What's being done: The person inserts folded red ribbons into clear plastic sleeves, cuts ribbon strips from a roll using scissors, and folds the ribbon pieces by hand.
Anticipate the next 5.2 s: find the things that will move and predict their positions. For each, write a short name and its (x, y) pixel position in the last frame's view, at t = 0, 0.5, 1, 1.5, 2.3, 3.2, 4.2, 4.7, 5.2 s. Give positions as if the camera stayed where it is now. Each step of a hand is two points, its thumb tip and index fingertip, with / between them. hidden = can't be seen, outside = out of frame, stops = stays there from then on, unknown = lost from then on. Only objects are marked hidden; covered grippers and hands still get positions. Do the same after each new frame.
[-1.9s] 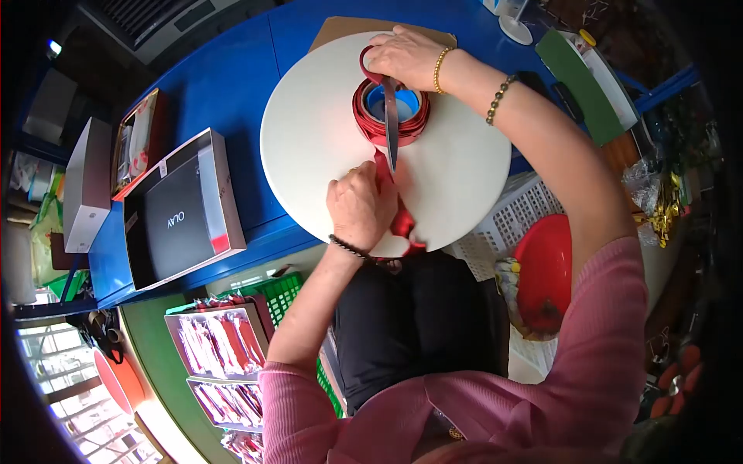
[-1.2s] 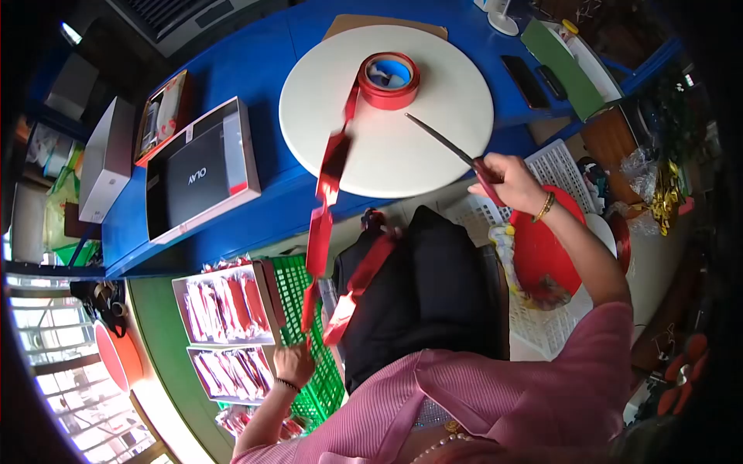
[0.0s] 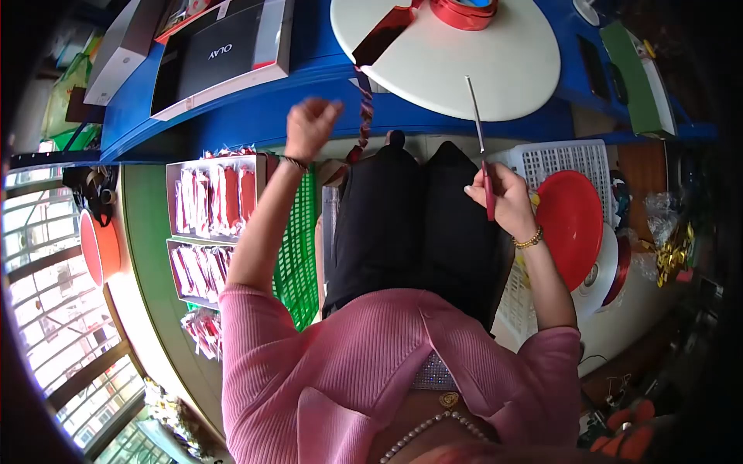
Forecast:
red-handled scissors: (484, 162) (463, 187) (425, 163) (414, 158) (430, 89) outside stops
red ribbon strip: (358, 145) (355, 100) (322, 121) (327, 119) (328, 116) (263, 137) (338, 280) (255, 243) (44, 233)
left hand: (337, 105)/(333, 110) (372, 102)/(363, 86) (336, 108)/(356, 107) (340, 106)/(350, 108) (332, 109)/(344, 109) (270, 116)/(289, 102) (372, 293)/(392, 218) (284, 150)/(335, 177) unknown
right hand: (470, 189)/(480, 186) (446, 215)/(455, 213) (423, 193)/(431, 190) (412, 187)/(421, 179) (441, 118)/(450, 109) (327, 173)/(327, 133) (360, 253)/(366, 247) (350, 238)/(354, 139) (264, 217)/(268, 180)

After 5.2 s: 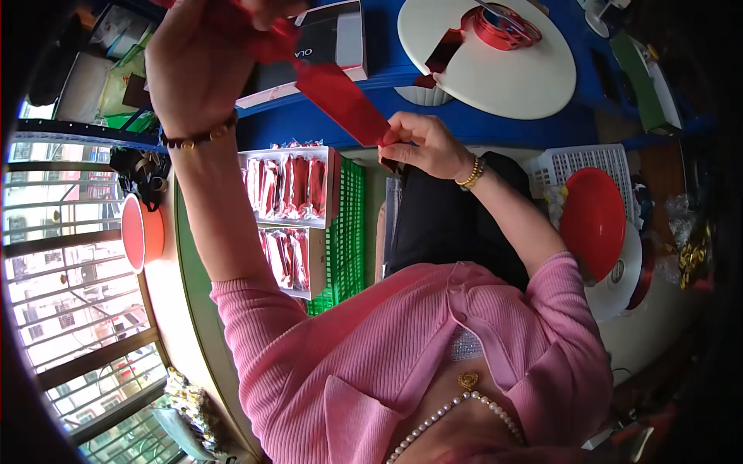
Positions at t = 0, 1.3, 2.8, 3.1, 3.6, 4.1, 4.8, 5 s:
red ribbon strip: (308, 67) (411, 122) (335, 111) (348, 95) (311, 95) (372, 124) (321, 104) (293, 115)
left hand: outside (428, 131)/(430, 140) (310, 78)/(334, 82) (324, 60)/(356, 70) (237, 38)/(277, 37) (331, 106)/(375, 104) (286, 63)/(335, 70) (256, 66)/(283, 67)
right hand: (383, 160)/(380, 139) (413, 110)/(419, 104) (421, 136)/(417, 133) (397, 145)/(377, 134) (394, 172)/(388, 168) (387, 119)/(383, 112) (377, 183)/(374, 151) (381, 184)/(380, 166)

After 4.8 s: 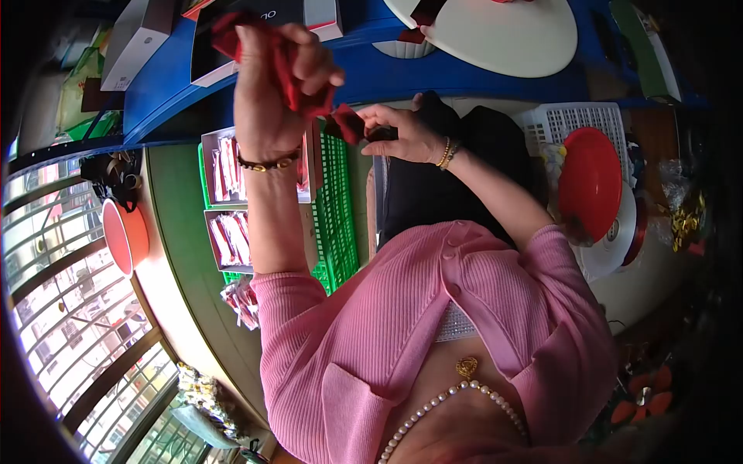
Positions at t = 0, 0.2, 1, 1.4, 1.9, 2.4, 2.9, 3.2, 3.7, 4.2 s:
red ribbon strip: (290, 75) (258, 93) (354, 91) (364, 95) (272, 84) (340, 86) (353, 98) (350, 114) (412, 120) (445, 148)
left hand: (238, 33)/(305, 33) (200, 44)/(234, 39) (372, 105)/(373, 82) (380, 93)/(386, 91) (222, 44)/(262, 43) (321, 72)/(360, 76) (358, 79)/(373, 83) (333, 77)/(354, 84) (416, 138)/(434, 107) (433, 139)/(460, 137)
right hand: (366, 157)/(358, 119) (370, 157)/(366, 136) (367, 93)/(363, 84) (371, 87)/(370, 64) (367, 145)/(363, 127) (363, 91)/(361, 88) (374, 85)/(375, 56) (412, 148)/(400, 119) (437, 84)/(416, 107) (499, 115)/(455, 102)

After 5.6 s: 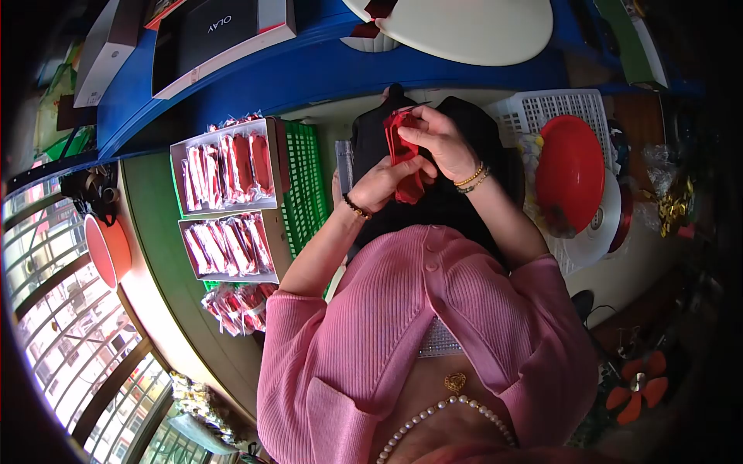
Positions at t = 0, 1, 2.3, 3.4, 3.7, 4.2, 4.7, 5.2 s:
red ribbon strip: (403, 154) (401, 188) (407, 171) (408, 178) (407, 174) (405, 165) (398, 182) (396, 173)
left hand: (417, 159)/(429, 169) (410, 173)/(416, 170) (415, 171)/(422, 165) (416, 170)/(423, 166) (415, 171)/(421, 164) (413, 169)/(417, 158) (405, 162)/(414, 158) (402, 159)/(407, 147)
right hand: (403, 126)/(399, 114) (408, 157)/(400, 146) (408, 157)/(405, 154) (411, 150)/(401, 145) (410, 151)/(399, 146) (410, 150)/(398, 143) (407, 149)/(394, 141) (414, 148)/(417, 126)

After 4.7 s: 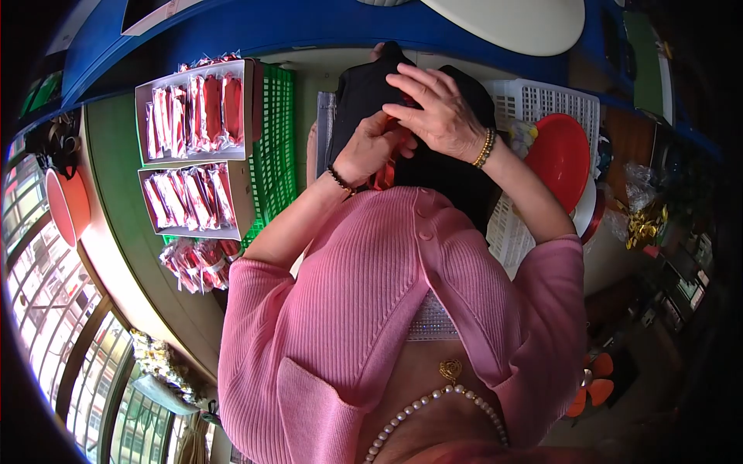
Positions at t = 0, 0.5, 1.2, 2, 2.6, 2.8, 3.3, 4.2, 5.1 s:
red ribbon strip: (390, 151) (388, 141) (393, 131) (383, 155) (381, 142) (382, 146) (385, 128) (389, 101) (385, 134)
left hand: (401, 131)/(410, 127) (398, 126)/(404, 114) (399, 132)/(406, 128) (396, 135)/(405, 136) (389, 128)/(399, 131) (394, 134)/(403, 138) (388, 115)/(398, 109) (382, 112)/(383, 109) (399, 127)/(411, 133)
right hand: (407, 117)/(395, 107) (414, 117)/(422, 94) (395, 122)/(399, 112) (394, 127)/(383, 114) (405, 116)/(402, 105) (396, 114)/(397, 105) (399, 119)/(400, 117) (388, 100)/(405, 88) (400, 108)/(405, 79)

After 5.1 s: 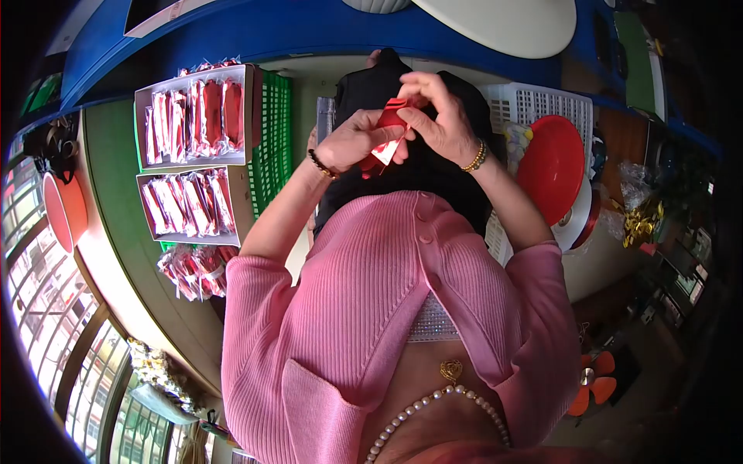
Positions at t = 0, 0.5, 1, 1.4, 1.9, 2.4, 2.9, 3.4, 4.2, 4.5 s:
red ribbon strip: (387, 136) (400, 121) (395, 155) (395, 158) (393, 157) (382, 150) (380, 150) (385, 134) (396, 141) (384, 120)
left hand: (401, 129)/(412, 135) (406, 130)/(412, 130) (407, 138)/(413, 138) (408, 143)/(414, 141) (406, 136)/(414, 137) (401, 131)/(407, 132) (399, 127)/(405, 133) (395, 112)/(406, 115) (405, 116)/(416, 116) (378, 90)/(394, 92)
right hand: (402, 110)/(405, 82) (410, 108)/(403, 107) (404, 129)/(396, 108) (406, 128)/(398, 116) (409, 123)/(396, 115) (409, 118)/(390, 107) (404, 121)/(382, 106) (414, 107)/(412, 80) (410, 111)/(410, 96) (398, 141)/(395, 115)

